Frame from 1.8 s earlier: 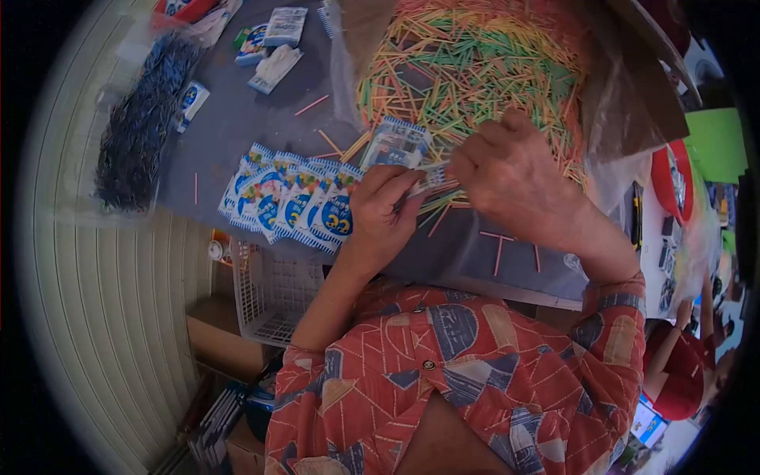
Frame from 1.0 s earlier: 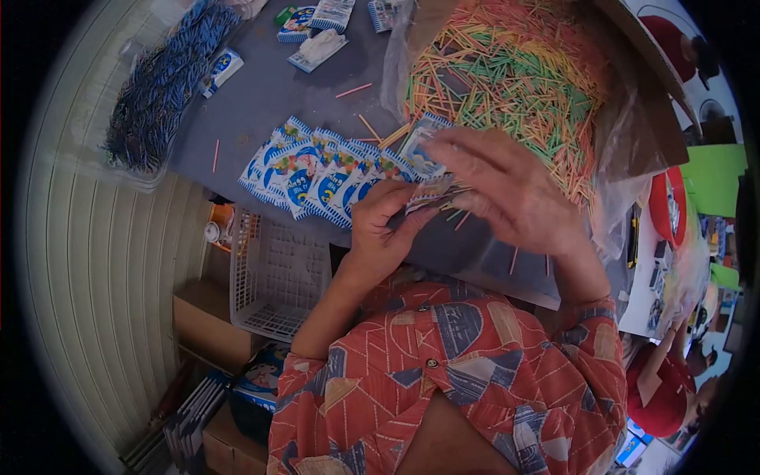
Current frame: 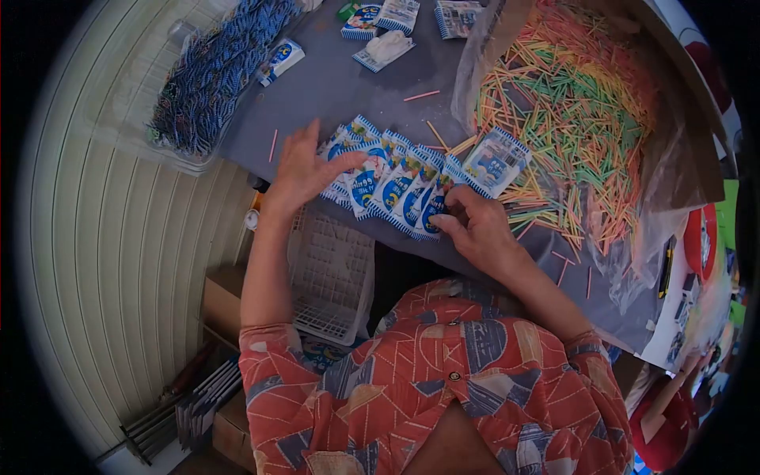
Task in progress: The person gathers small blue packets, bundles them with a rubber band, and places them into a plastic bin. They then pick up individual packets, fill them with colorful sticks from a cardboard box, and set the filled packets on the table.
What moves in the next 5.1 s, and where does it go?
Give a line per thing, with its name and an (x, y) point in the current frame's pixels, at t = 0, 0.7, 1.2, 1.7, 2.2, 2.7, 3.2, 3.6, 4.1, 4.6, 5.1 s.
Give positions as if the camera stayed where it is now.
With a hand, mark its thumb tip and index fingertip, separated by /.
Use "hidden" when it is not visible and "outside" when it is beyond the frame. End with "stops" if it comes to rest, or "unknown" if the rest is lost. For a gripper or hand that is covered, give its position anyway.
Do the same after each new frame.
bundle of blue packets: (386, 178) (382, 185) (386, 193) (384, 193) (372, 183) (371, 199) (211, 17) (214, 29) (216, 25) hidden hidden
small blue packet: (437, 204) (414, 188) hidden hidden hidden hidden hidden hidden hidden hidden hidden
left hand: (352, 156)/(311, 118) (397, 209)/(357, 166) (378, 222)/(295, 134) (386, 218)/(334, 136) (374, 208)/(358, 149) (387, 213)/(322, 133) (348, 155)/(299, 117) (349, 152)/(315, 115) (348, 150)/(320, 113) (356, 154)/(343, 123) (381, 52)/(380, 45)
right hand: (438, 219)/(453, 206) (409, 207)/(427, 144) (399, 215)/(388, 93) (382, 201)/(365, 130) (409, 185)/(338, 144) (387, 195)/(340, 179) (239, 2)/(196, 5) (223, 20)/(196, 28) (234, 16)/(192, 14) (433, 130)/(399, 105) (576, 172)/(574, 153)

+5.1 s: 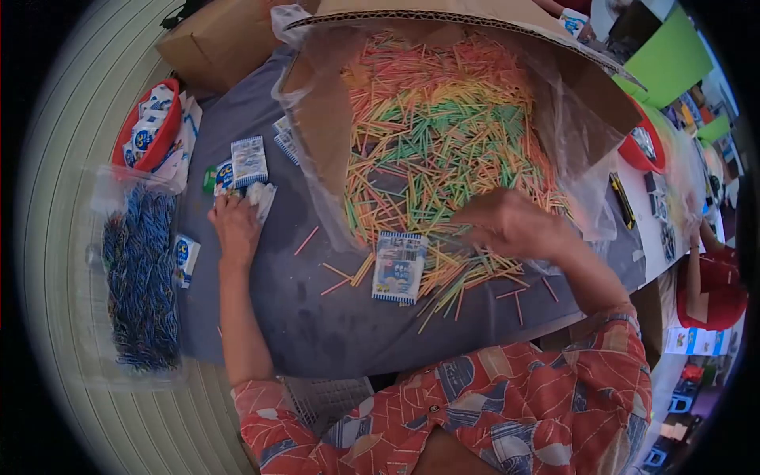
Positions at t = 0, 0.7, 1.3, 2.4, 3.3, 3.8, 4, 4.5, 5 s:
small blue packet: (399, 266) (403, 250) (409, 249) (408, 258) (447, 246) (473, 226) (478, 187) (469, 243) (331, 320)
handful of colorful sticks: hidden hidden hidden (466, 57) (500, 211) (512, 204) hidden hidden hidden
left hand: (254, 212)/(249, 204) (420, 272)/(400, 257) (421, 277)/(415, 261) (403, 288)/(400, 276) (444, 260)/(434, 257) (472, 239)/(464, 231) (473, 197)/(468, 189) (473, 249)/(457, 233) (325, 326)/(308, 299)
right hand: (468, 241)/(457, 223) (453, 78)/(439, 72) (428, 62)/(415, 47) (460, 40)/(444, 51) (491, 188)/(452, 210) (504, 212)/(455, 198) (519, 129)/(467, 115) (471, 244)/(465, 224) (465, 191)/(428, 154)

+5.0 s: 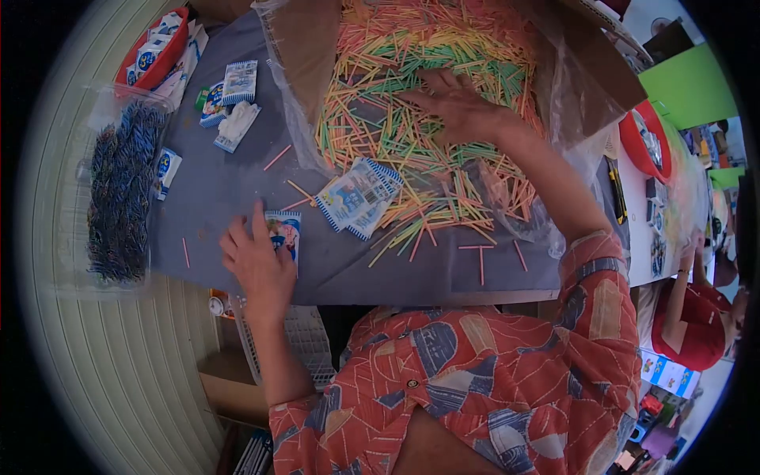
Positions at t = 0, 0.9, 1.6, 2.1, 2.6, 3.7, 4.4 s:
small blue packet: (354, 195) (356, 182) (363, 181) (385, 167) (422, 138) (280, 251) (280, 251)
handful of colorful sticks: hidden (440, 91) (492, 75) (463, 114) hidden hidden hidden
left hand: (275, 241)/(262, 210) (372, 209)/(372, 192) (362, 209)/(357, 203) (384, 183)/(376, 181) (427, 158)/(418, 151) (375, 219)/(371, 206) (360, 219)/(361, 208)
right hand: (445, 132)/(411, 89) (440, 98)/(434, 89) (477, 61)/(461, 81) (474, 80)/(408, 114) (456, 87)/(408, 83) (476, 100)/(466, 82) (444, 85)/(432, 77)

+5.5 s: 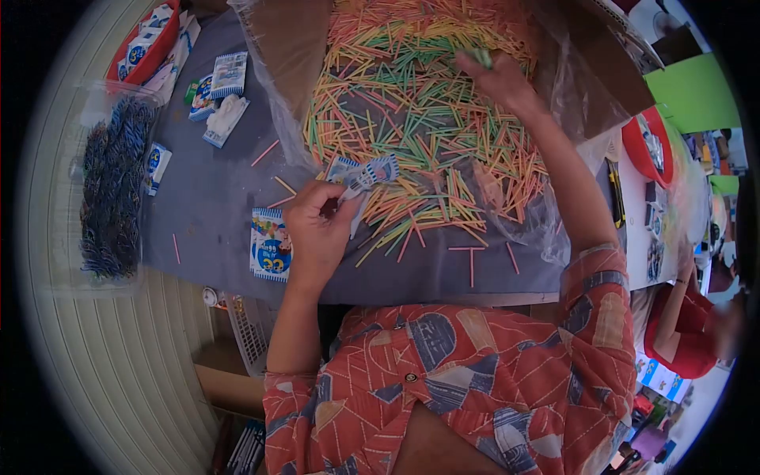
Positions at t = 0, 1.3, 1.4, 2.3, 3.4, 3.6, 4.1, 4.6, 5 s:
small blue packet: (369, 176) (423, 89) (433, 75) (281, 245) stops
small blue packet: hidden hidden hidden (347, 180) (352, 184) (354, 185) (355, 183) (351, 188) (380, 151)
handful of colorful sticks: hidden hidden hidden hidden outside outside outside outside (445, 87)
left hand: (356, 200)/(344, 194) (421, 107)/(410, 99) (428, 100)/(419, 91) (356, 212)/(344, 192) (351, 219)/(350, 210) (353, 222)/(353, 212) (346, 217)/(346, 205) (338, 215)/(332, 210) (374, 178)/(365, 172)
right hand: (458, 64)/(459, 72) (438, 31)/(405, 22) (451, 20)/(416, 11) (357, 55)/(355, 43) outside (369, 5)/outside outside outside (420, 52)/(366, 73)

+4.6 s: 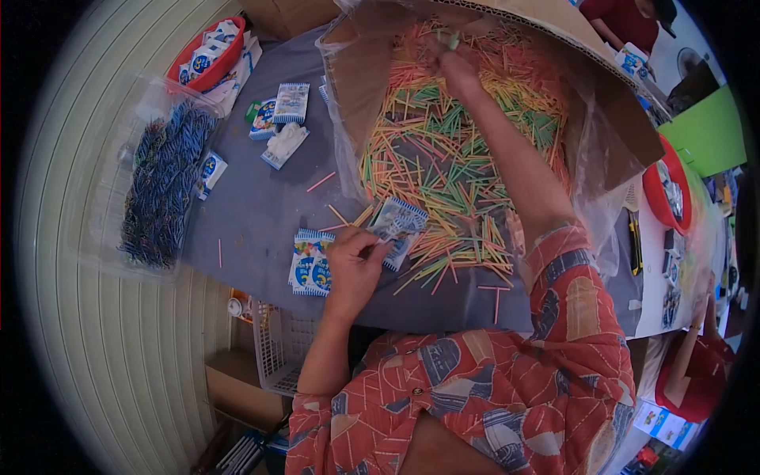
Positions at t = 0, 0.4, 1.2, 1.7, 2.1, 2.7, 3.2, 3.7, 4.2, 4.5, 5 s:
small blue packet: (398, 223) (427, 194) (465, 168) (438, 208) (424, 225) (409, 260) (331, 263) stops
small blue packet: hidden hidden hidden hidden hidden (393, 231) (393, 231) (396, 221) (401, 220) (402, 224) (408, 209)
handful of colorful sticks: (449, 40) (488, 146) hidden hidden hidden hidden hidden hidden hidden hidden hidden
left hand: (385, 245)/(380, 240) (421, 217)/(414, 211) (464, 192)/(458, 172) (442, 213)/(440, 197) (420, 233)/(415, 218) (399, 270)/(401, 252) (323, 274)/(310, 247) (407, 250)/(401, 236) (399, 244)/(401, 232) (399, 251)/(399, 236) (403, 227)/(395, 223)
right hand: (421, 43)/(422, 43) (472, 116)/(426, 128) (486, 111)/(440, 117) (447, 193)/(424, 185) (454, 232)/(447, 214) (436, 260)/(428, 253) (454, 156)/(440, 132) (451, 136)/(446, 125) (483, 108)/(477, 108) (487, 122)/(481, 121) (471, 114)/(470, 130)

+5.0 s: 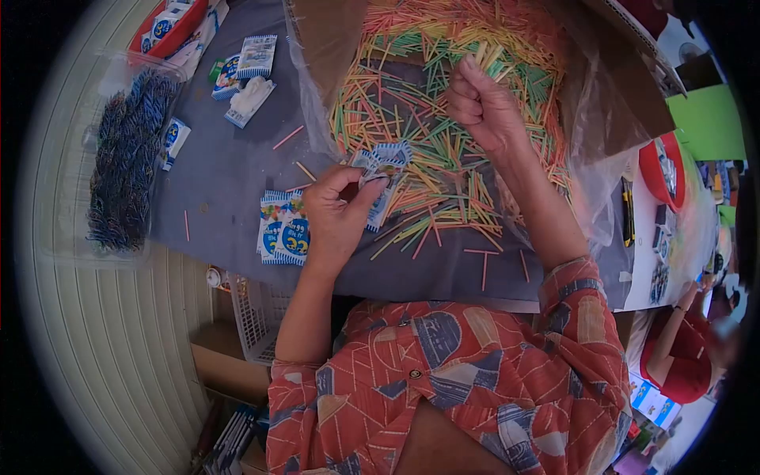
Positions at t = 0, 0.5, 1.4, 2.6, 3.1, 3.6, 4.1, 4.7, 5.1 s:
small blue packet: (385, 164) (420, 157) (417, 145) (310, 222) (284, 221) (283, 237) stops
small blue packet: hidden hidden hidden (367, 185) (367, 185) (374, 166) (373, 168) (372, 170) (407, 146)
handful of colorful sticks: (488, 64) (495, 107) hidden hidden hidden hidden hidden hidden hidden
handful of colorful sticks: hidden hidden hidden hidden hidden hidden (456, 63) (447, 64) (475, 96)
left hand: (379, 185)/(370, 180) (413, 178)/(406, 174) (421, 163)/(415, 152) (314, 222)/(306, 208) (295, 229)/(277, 210) (394, 199)/(375, 179) (375, 195)/(376, 187) (367, 191)/(365, 183) (398, 169)/(390, 159)
right hand: (460, 57)/(458, 75) (507, 68)/(471, 109) (421, 97)/(377, 118) (475, 85)/(472, 78) (482, 106)/(455, 74) (496, 92)/(489, 81) (434, 69)/(436, 59) (454, 58)/(434, 72) (465, 70)/(424, 98)

